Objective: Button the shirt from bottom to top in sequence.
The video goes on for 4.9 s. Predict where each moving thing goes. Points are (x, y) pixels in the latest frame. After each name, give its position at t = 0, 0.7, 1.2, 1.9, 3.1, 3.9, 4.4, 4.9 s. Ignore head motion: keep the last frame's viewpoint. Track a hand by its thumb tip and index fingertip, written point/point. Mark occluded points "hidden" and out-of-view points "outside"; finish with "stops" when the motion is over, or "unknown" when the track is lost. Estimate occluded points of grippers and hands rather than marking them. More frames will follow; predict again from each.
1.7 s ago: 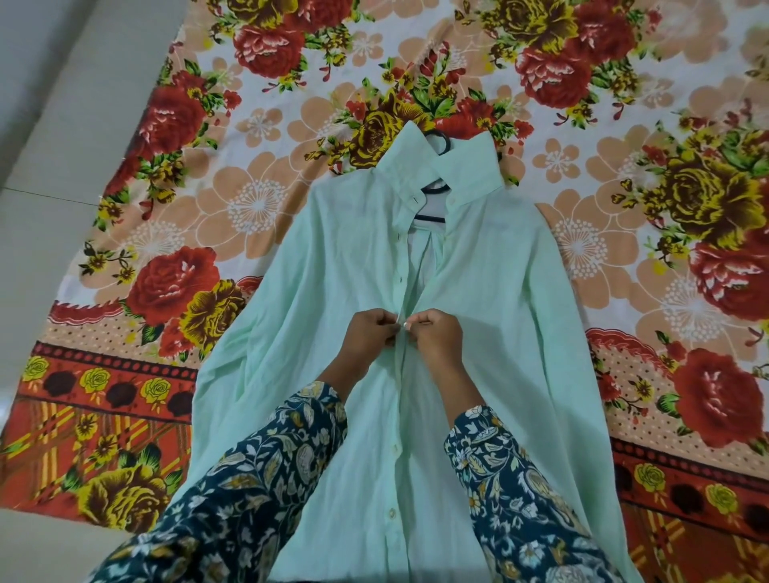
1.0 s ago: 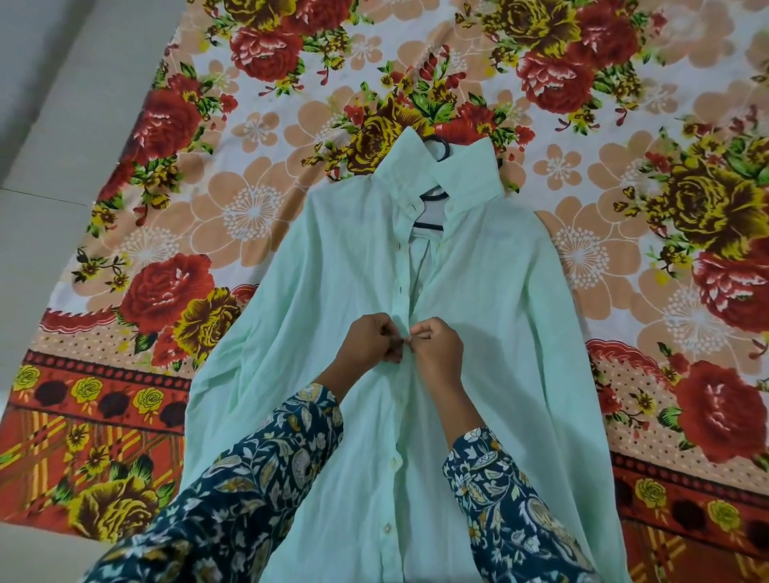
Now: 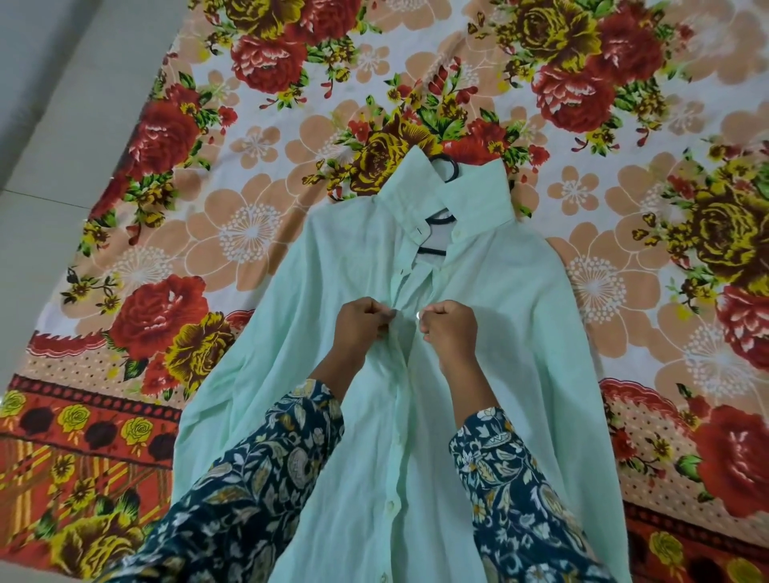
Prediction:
mint green button-up shirt: (402, 421) (403, 421) (403, 420) (404, 417) (408, 392) (408, 378) stops
left hand: (394, 314)/(388, 319) (395, 307)/(398, 306) (412, 318)/(407, 320) (404, 253)/(408, 260) (420, 222)/(412, 230) (422, 215)/(423, 215) (422, 225)/(421, 229) (418, 218)/(420, 224)
right hand: (425, 318)/(421, 317) (415, 312)/(408, 313) (422, 313)/(418, 307) (439, 262)/(431, 262) (460, 238)/(452, 235) (453, 221)/(447, 214) (437, 219)/(436, 224) (436, 219)/(428, 219)

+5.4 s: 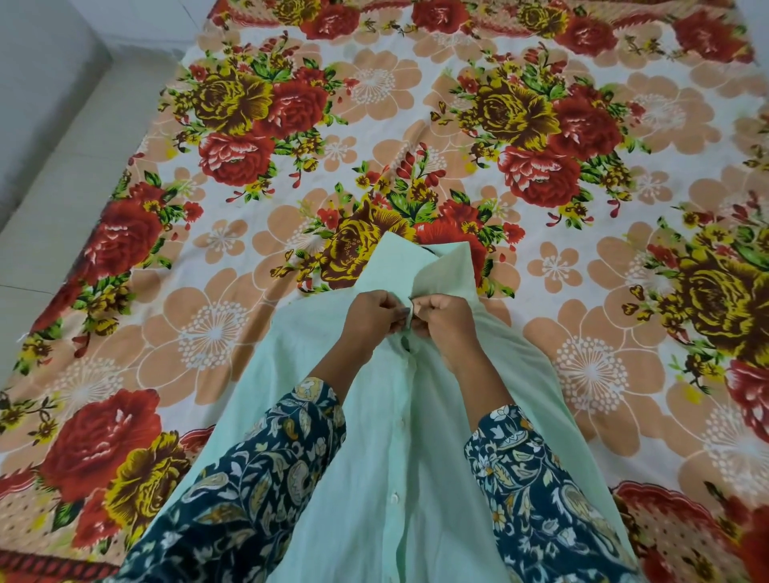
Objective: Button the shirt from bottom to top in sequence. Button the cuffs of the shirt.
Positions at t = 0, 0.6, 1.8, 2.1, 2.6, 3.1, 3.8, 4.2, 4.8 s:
mint green button-up shirt: (396, 487) (397, 490) (402, 550) (402, 550) (391, 571) outside outside (399, 564) (377, 582)
left hand: (405, 310)/(402, 316) (407, 315)/(404, 314) outside outside outside outside outside outside outside
right hand: (417, 309)/(409, 307) (420, 306)/(416, 303) outside outside outside outside outside outside outside

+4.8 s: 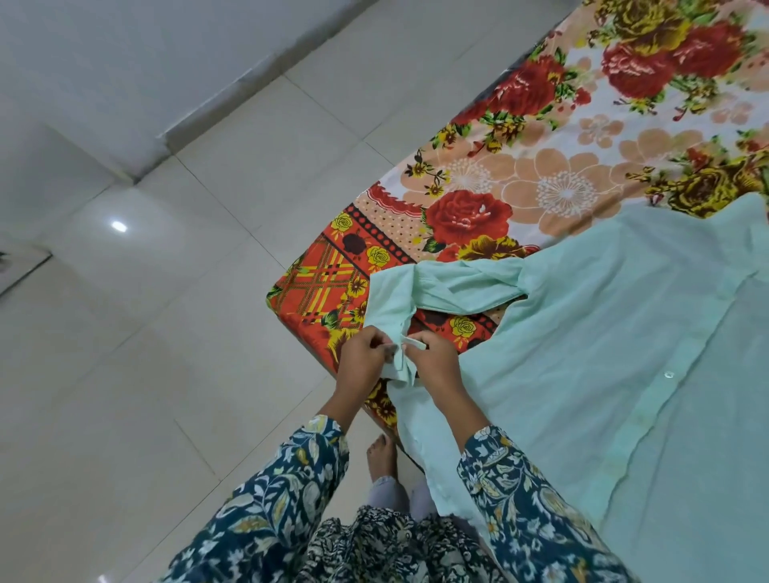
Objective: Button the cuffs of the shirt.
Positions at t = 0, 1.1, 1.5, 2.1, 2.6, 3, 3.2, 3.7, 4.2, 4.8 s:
mint green button-up shirt: (643, 409) (646, 416) (646, 415) (644, 417) (644, 423) (644, 423) (644, 423) (669, 445) (696, 456) (672, 444)
left hand: (392, 346)/(391, 350) (388, 348)/(388, 350) (393, 346)/(389, 350) (385, 358)/(388, 347) (450, 363)/(463, 367) (696, 537)/(720, 555) outside outside outside outside
right hand: (404, 343)/(402, 344) (402, 346)/(394, 349) (400, 347)/(400, 349) (398, 354)/(401, 356) (503, 400)/(497, 393) outside outside outside outside outside

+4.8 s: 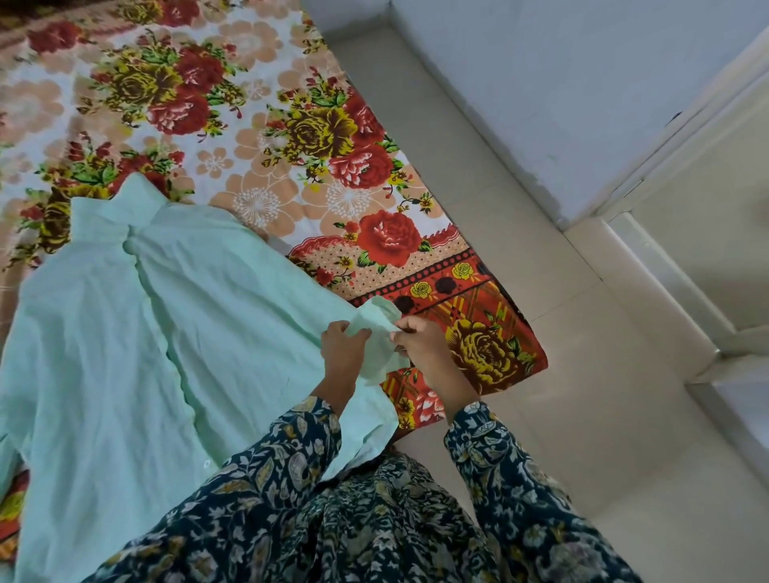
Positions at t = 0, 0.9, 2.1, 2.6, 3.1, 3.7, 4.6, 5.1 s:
mint green button-up shirt: (174, 373) (173, 362) (177, 368) (176, 371) (177, 372) (174, 371) (190, 364) (190, 364)
left hand: (367, 329)/(351, 325) (356, 340)/(356, 343) (343, 329)/(344, 336) (348, 332)/(347, 346) (351, 336)/(351, 350) (362, 335)/(362, 338) (201, 326)/(209, 324) outside/(19, 256)
right hand: (392, 334)/(390, 328) (399, 357)/(399, 364) (388, 330)/(382, 329) (370, 332)/(365, 333) (368, 331)/(365, 329) (375, 326)/(371, 329) (247, 315)/(234, 316) (84, 246)/(72, 244)

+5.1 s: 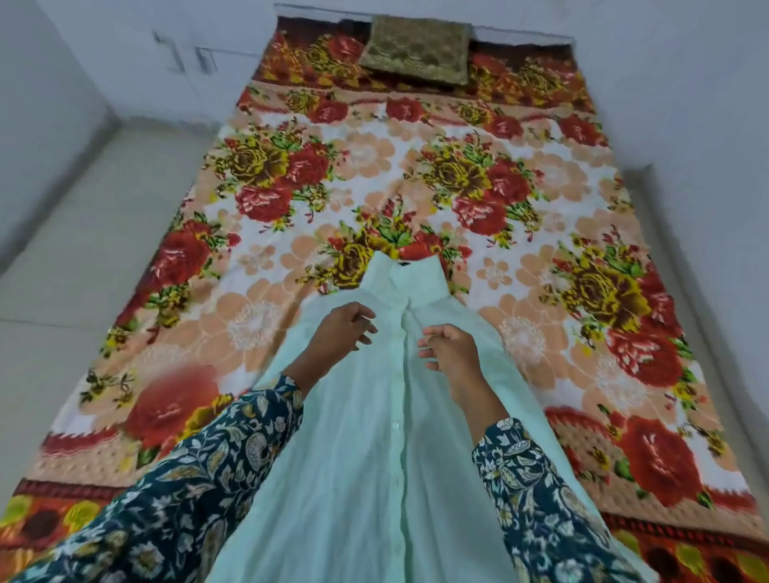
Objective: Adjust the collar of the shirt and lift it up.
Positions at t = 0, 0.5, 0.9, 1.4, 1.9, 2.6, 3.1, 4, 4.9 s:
mint green button-up shirt: (399, 457) (398, 403) (397, 408) (396, 405) (396, 409) (394, 417) (394, 427) (395, 419) (394, 416)
black plastic hanger: hidden (408, 214) (408, 214) (408, 214) (408, 214) (407, 241) (410, 251) (410, 255) hidden
left hand: (362, 319)/(374, 319) (384, 253)/(386, 249) (373, 265)/(365, 257) (373, 257)/(367, 257) (372, 261)/(368, 262) (365, 271)/(369, 277) (367, 284)/(365, 288) (358, 280)/(364, 274) (428, 274)/(429, 271)
right hand: (430, 340)/(421, 333) (410, 242)/(416, 253) (438, 268)/(452, 259) (428, 260)/(438, 263) (436, 266)/(434, 269) (439, 283)/(441, 281) (432, 292)/(438, 298) (441, 272)/(442, 268) (439, 275)/(439, 274)

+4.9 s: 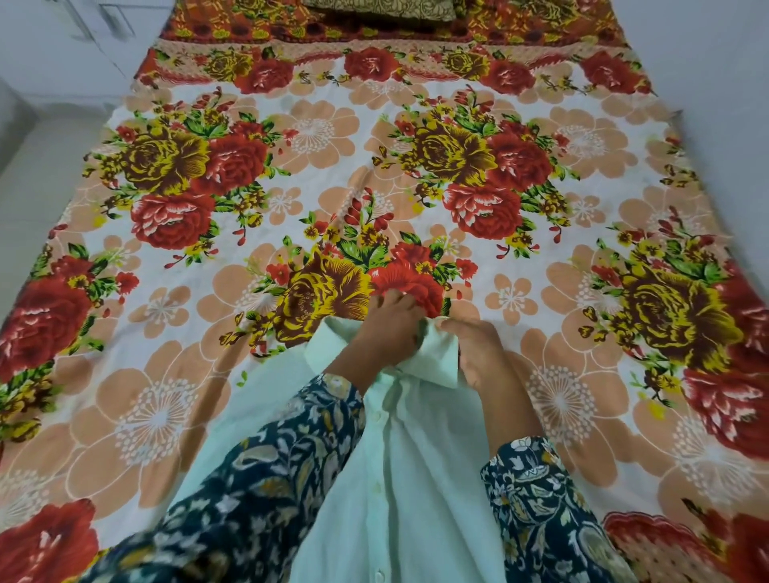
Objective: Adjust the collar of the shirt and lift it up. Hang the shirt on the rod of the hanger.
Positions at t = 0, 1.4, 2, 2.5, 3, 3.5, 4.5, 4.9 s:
mint green button-up shirt: (384, 511) (382, 504) (382, 504) (381, 513) (383, 533) (383, 515) hidden hidden
black plastic hanger: hidden (376, 344) (379, 323) (378, 350) (378, 350) (381, 336) hidden hidden
left hand: (417, 325)/(419, 314) (395, 292)/(400, 287) (414, 337)/(402, 336) (297, 356)/(292, 337) (281, 402)/(283, 369) (293, 351)/(288, 339) unknown
right hand: (434, 325)/(435, 323) (419, 298)/(431, 305) (424, 309)/(440, 314) (447, 350)/(445, 343) (444, 379)/(445, 353) (462, 332)/(468, 313) unknown

